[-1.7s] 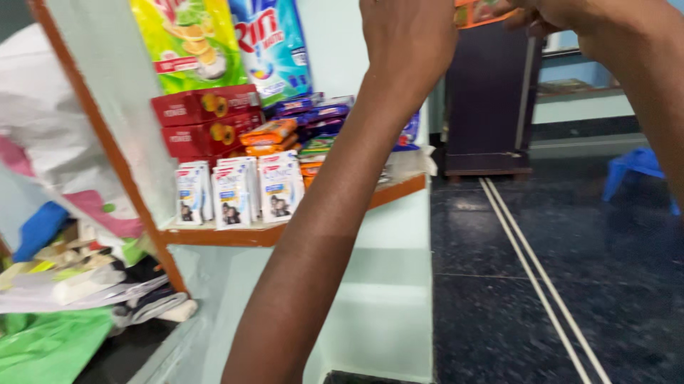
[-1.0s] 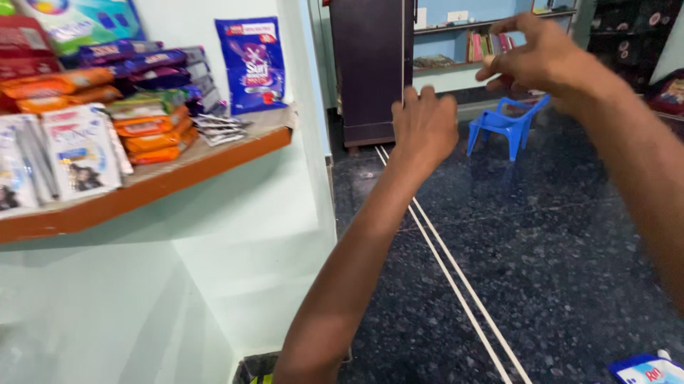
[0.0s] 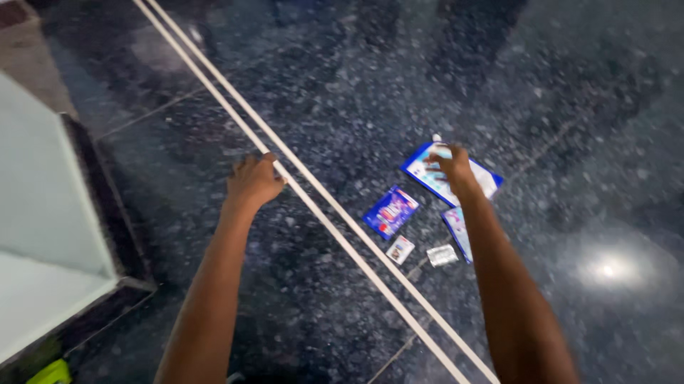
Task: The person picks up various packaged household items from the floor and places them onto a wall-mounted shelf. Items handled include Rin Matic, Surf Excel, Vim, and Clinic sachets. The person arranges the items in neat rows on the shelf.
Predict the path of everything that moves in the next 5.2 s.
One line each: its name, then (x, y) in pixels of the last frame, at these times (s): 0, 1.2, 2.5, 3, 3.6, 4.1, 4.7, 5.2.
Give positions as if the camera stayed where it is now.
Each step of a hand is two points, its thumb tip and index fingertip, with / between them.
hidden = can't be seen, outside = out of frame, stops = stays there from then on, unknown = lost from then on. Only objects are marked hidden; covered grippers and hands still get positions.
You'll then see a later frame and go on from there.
blue Rin Matic detergent pouch: (453, 176) (453, 176) (480, 164) (460, 203) (460, 206) (446, 183) (272, 67) outside
left hand: (285, 181)/(275, 160) (424, 243)/(411, 220) (420, 237)/(409, 218) (419, 238)/(410, 220) (391, 202)/(395, 193) (322, 174)/(327, 155) (220, 145)/(214, 147) outside
right hand: (433, 157)/(434, 147) (459, 243)/(472, 232) (508, 170)/(502, 168) (474, 210)/(482, 212) (473, 211)/(485, 208) (457, 180)/(469, 175) (314, 86)/(324, 68) outside

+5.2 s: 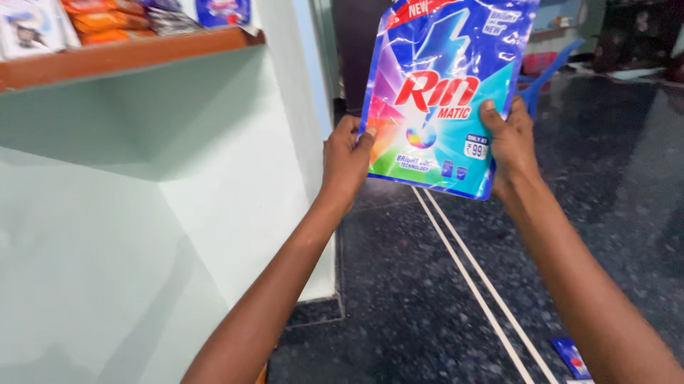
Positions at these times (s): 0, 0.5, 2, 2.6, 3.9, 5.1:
blue Rin Matic detergent pouch: (444, 94) (307, 25) outside outside outside outside
left hand: (373, 131)/(373, 132) (236, 52)/(235, 51) outside outside outside outside
right hand: (482, 101)/(486, 97) (368, 69)/(395, 52) outside outside outside outside

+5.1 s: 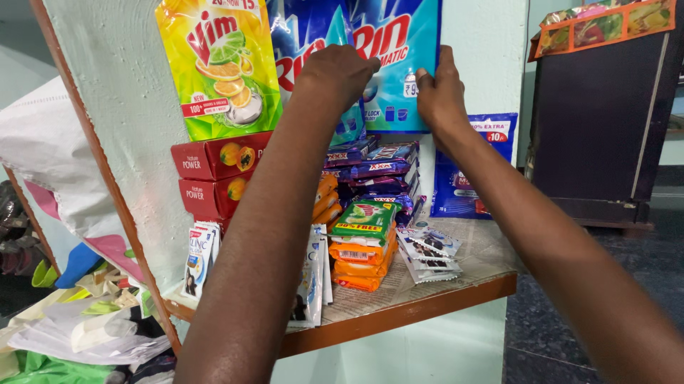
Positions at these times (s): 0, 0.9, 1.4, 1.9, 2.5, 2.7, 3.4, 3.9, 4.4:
blue Rin Matic detergent pouch: (395, 51) (382, 59) (375, 69) (308, 82) (308, 82) (308, 82) hidden hidden hidden
left hand: (351, 84)/(369, 65) (346, 78)/(363, 67) (342, 86)/(363, 75) (332, 88)/(354, 78) (428, 71)/(463, 41) (545, 61)/(573, 32) outside outside unknown
right hand: (420, 73)/(429, 56) (408, 76)/(421, 57) (422, 79)/(440, 54) (472, 43)/(488, 9) (630, 31)/(666, 27) outside unknown

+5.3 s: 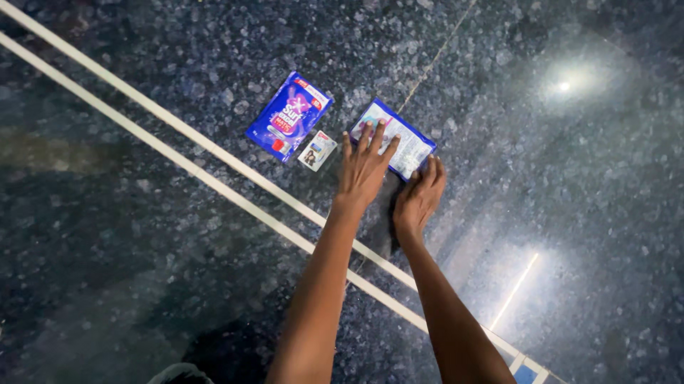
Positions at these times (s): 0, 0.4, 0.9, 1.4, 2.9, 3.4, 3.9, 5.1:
blue Surf Excel sachet: (395, 141) (395, 124) (339, 58) outside hidden hidden hidden hidden
left hand: (379, 159)/(394, 136) (378, 133)/(383, 122) (321, 58)/(322, 50) outside unknown

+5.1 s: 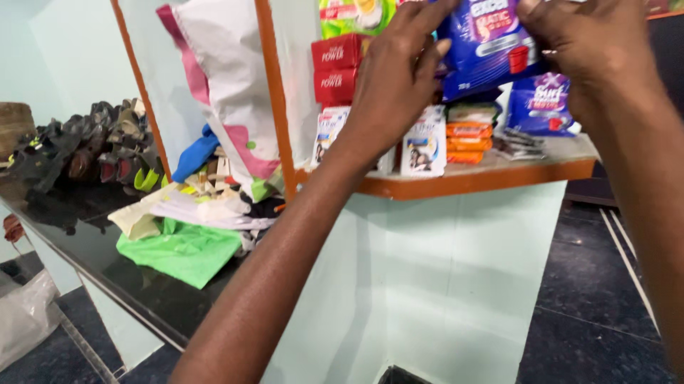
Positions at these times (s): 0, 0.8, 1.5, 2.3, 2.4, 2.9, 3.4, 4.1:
blue Surf Excel sachet: (492, 27) (458, 47) (443, 60) (440, 65) (440, 65) (446, 42) (439, 27) (422, 40)
left hand: (442, 43)/outside (413, 71)/(426, 43) (402, 73)/(414, 56) (402, 79)/(412, 55) (400, 78)/(410, 55) (398, 60)/(413, 31) (401, 66)/(412, 26) (393, 74)/(400, 61)
right hand: outside (455, 62)/(454, 63) (449, 72)/(452, 65) (449, 79)/(449, 66) (449, 80)/(449, 63) (453, 55)/(455, 44) (446, 41)/(449, 36) (434, 53)/(438, 42)

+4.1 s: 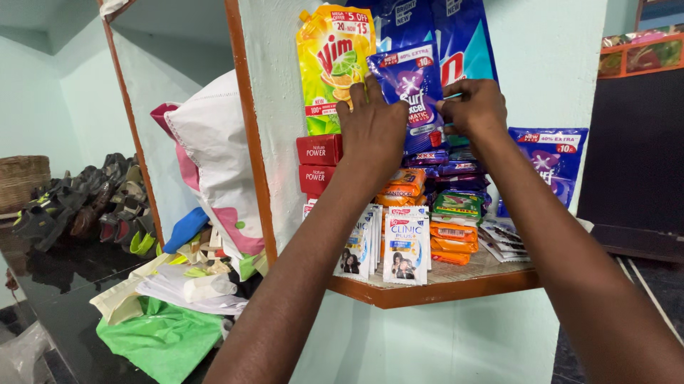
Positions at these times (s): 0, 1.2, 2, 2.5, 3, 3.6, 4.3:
blue Surf Excel sachet: (410, 101) (395, 111) (384, 124) (384, 124) hidden hidden hidden
left hand: (387, 131)/(395, 118) (334, 111)/(345, 88) (296, 128)/(302, 101) (341, 152)/(306, 120) (548, 330)/(558, 293) outside outside
right hand: (438, 107)/(444, 96) (426, 110)/(438, 95) (394, 65)/(403, 43) unknown

